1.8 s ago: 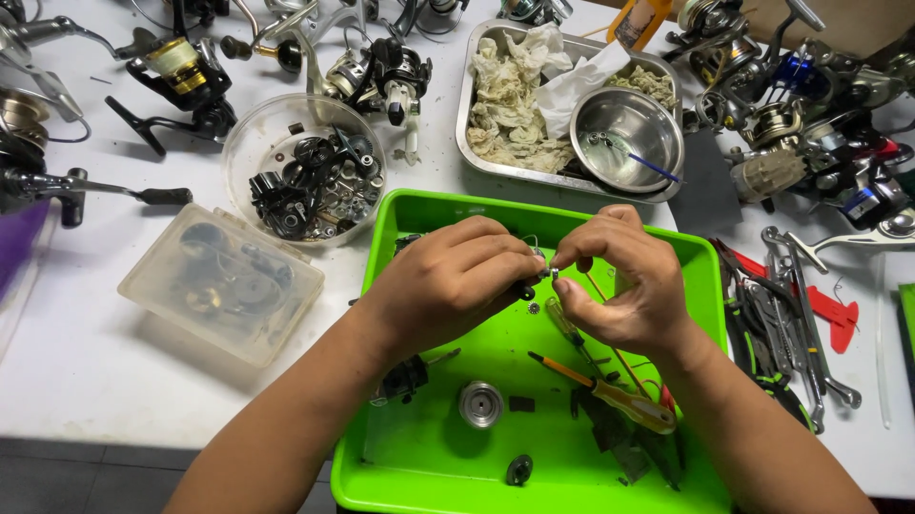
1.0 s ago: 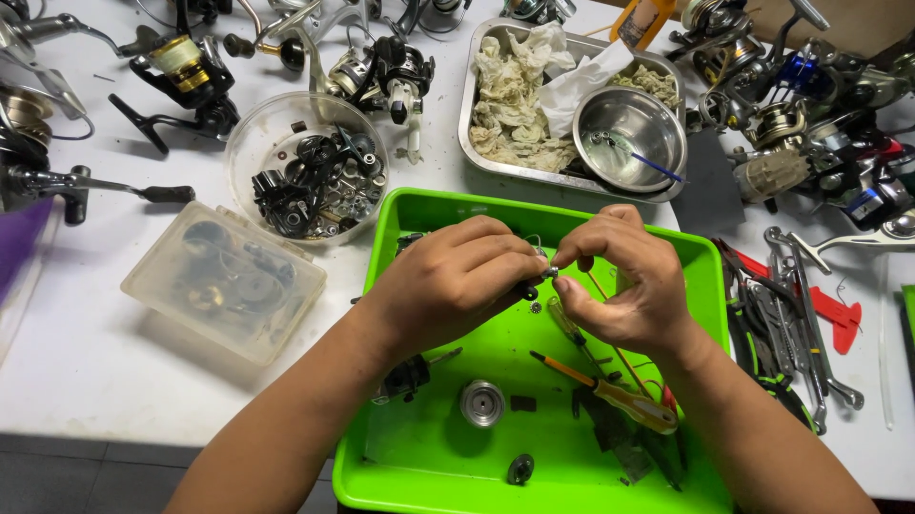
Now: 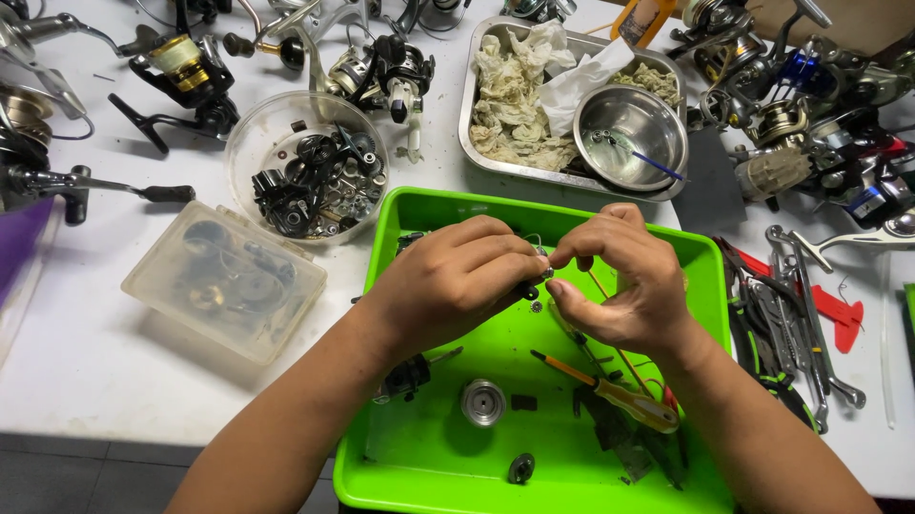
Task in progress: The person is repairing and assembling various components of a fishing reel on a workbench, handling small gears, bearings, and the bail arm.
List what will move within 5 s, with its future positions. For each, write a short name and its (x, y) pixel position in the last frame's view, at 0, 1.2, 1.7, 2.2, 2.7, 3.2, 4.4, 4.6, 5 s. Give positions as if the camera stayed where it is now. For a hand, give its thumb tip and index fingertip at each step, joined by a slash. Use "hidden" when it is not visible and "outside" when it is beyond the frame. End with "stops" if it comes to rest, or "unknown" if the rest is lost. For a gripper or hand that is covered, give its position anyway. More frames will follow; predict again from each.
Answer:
black reel rotor with wire bail arm: (518, 284) (491, 237) (486, 238) (466, 236) (448, 218) (419, 195) (466, 233) (471, 235) (477, 242)
small silver line roller bearing: (549, 273) (519, 217) (518, 216) (502, 216) (479, 191) (429, 157) (510, 216) (514, 221) (518, 226)
crumpled stained tissue: (496, 73) (496, 73) (496, 73) (496, 73) (496, 73) (498, 57) (613, 184) (594, 246) (541, 263)
left hand: (536, 267)/(536, 270) (508, 232)/(510, 221) (504, 230)/(507, 222) (500, 238)/(498, 211) (481, 214)/(469, 185) (433, 183)/(417, 160) (503, 241)/(499, 212) (506, 244)/(504, 216) (512, 242)/(517, 219)
right hand: (546, 280)/(551, 263) (529, 278)/(526, 264) (507, 290)/(508, 272) (551, 245)/(542, 232) (625, 111)/(624, 88) (504, 49)/(501, 47) (641, 122)/(665, 125) (583, 191)/(592, 179) (530, 246)/(527, 230)

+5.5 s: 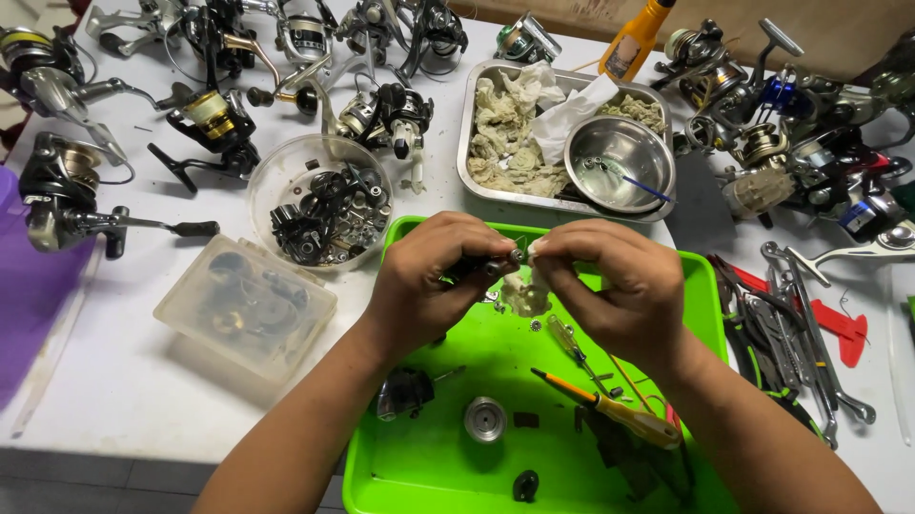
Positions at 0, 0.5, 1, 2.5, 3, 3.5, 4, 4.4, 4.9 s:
black reel rotor with wire bail arm: (476, 266) (471, 263) (472, 262) (455, 245) (450, 242) (451, 244) (448, 242) (462, 248) (459, 245)
small silver line roller bearing: (515, 256) hidden hidden (492, 221) (488, 217) (489, 218) (486, 217) (499, 227) (496, 222)
tiny metal bushing: (500, 307) (500, 307) (500, 307) (500, 307) (500, 307) (496, 306) (538, 255) (545, 251) (497, 314)
left hand: (504, 258)/(508, 252) (507, 256)/(508, 249) (502, 251)/(509, 244) (477, 235)/(477, 218) (463, 234)/(470, 214) (468, 231)/(473, 215) (478, 234)/(473, 216) (484, 247)/(488, 226) (487, 237)/(483, 221)
right hand: (537, 255)/(539, 254) (524, 251)/(517, 253) (522, 253)/(515, 252) (527, 266)/(522, 257) (504, 312)/(502, 297) (496, 308)/(504, 304) (541, 251)/(541, 254) (554, 245)/(550, 250) (500, 310)/(503, 313)

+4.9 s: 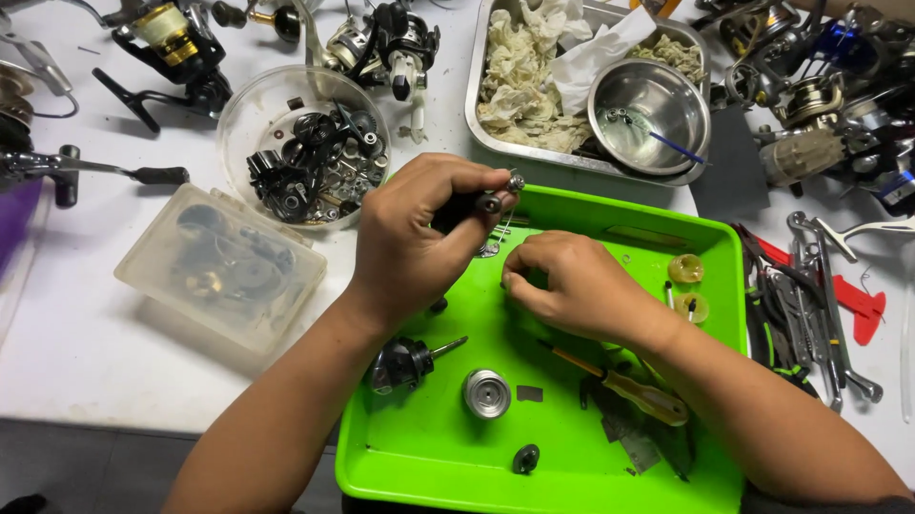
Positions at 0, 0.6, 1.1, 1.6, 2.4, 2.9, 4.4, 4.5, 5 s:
right hand: (508, 279)/(511, 282) (519, 272)/(513, 272) (506, 274)/(517, 271) (504, 274)/(496, 263) (512, 282)/(507, 277) (515, 284)/(504, 281) (492, 282)/(502, 272) stops

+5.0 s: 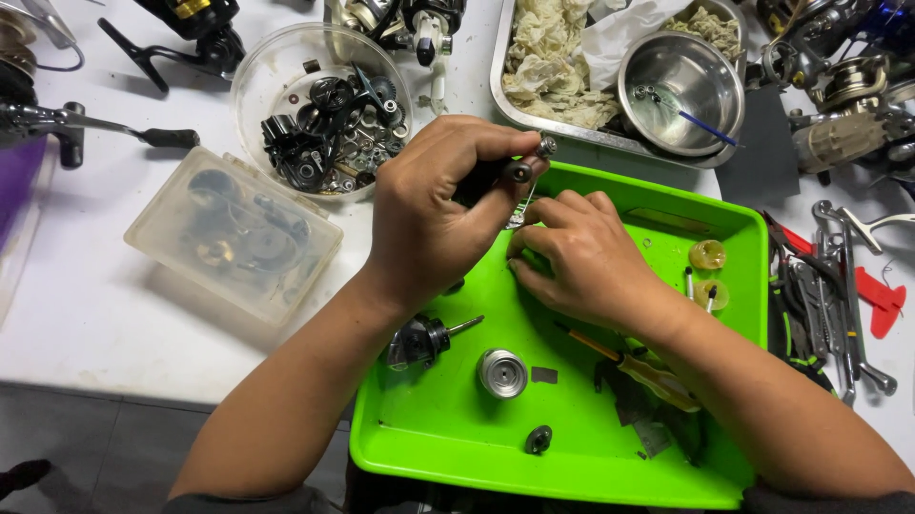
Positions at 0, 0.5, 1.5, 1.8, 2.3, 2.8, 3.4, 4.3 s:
black reel rotor with wire bail arm: (496, 176) (500, 181) (503, 181) (503, 181) (503, 181) (518, 201) (554, 232) (556, 244)
small silver line roller bearing: (548, 146) (552, 151) (555, 152) (555, 151) (556, 151) (569, 177) hidden hidden
tiny metal bushing: hidden hidden (515, 260) (529, 257) (555, 252) (589, 246) (597, 223) (591, 233)
left hand: (528, 161)/(532, 144) (525, 168)/(539, 148) (533, 173)/(539, 149) (518, 174)/(537, 148) (520, 175)/(539, 148) (542, 193)/(556, 172) (577, 229)/(583, 228) (584, 234)/(590, 234)
right hand: (513, 263)/(520, 254) (517, 266)/(526, 260) (520, 275)/(525, 268) (520, 267)/(520, 250) (521, 269)/(527, 263) (584, 238)/(597, 238) (600, 229)/(606, 225) (599, 240)/(603, 230)

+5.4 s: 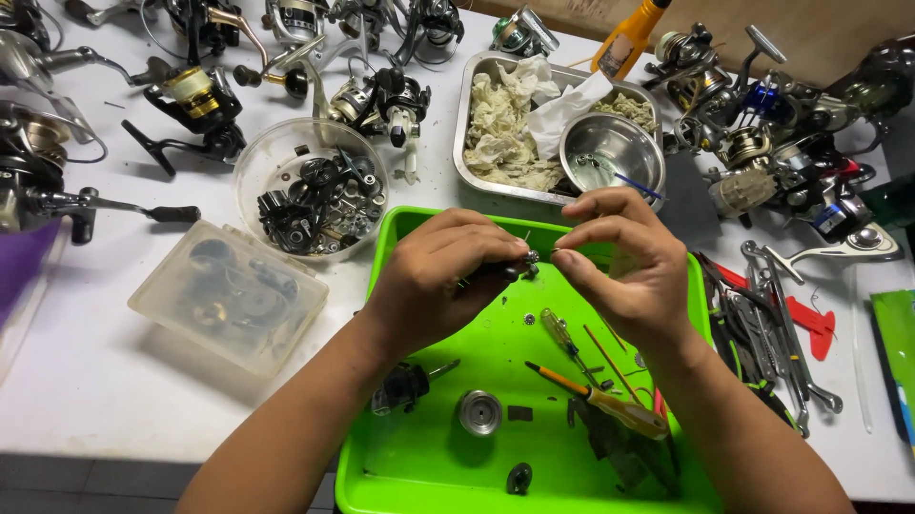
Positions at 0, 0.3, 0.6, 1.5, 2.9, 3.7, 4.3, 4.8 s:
black reel rotor with wire bail arm: (499, 268) (498, 268) (498, 271) (469, 245) (481, 245) (517, 270) (530, 257) (524, 254)
tiny metal bushing: (533, 257) (537, 257) (535, 257) (509, 226) (516, 229) hidden hidden hidden
left hand: (522, 264)/(526, 258) (521, 264)/(525, 258) (524, 265)/(526, 260) (497, 235)/(499, 226) (505, 240)/(504, 227) (530, 273)/(538, 255) (515, 259)/(544, 236) (511, 267)/(533, 235)
right hand: (554, 257)/(562, 242) (540, 257)/(547, 255) (539, 258)/(542, 258) (538, 259)/(545, 240) (534, 290)/(537, 285) (571, 255)/(574, 248) (581, 252)/(578, 248) (544, 263)/(551, 255)

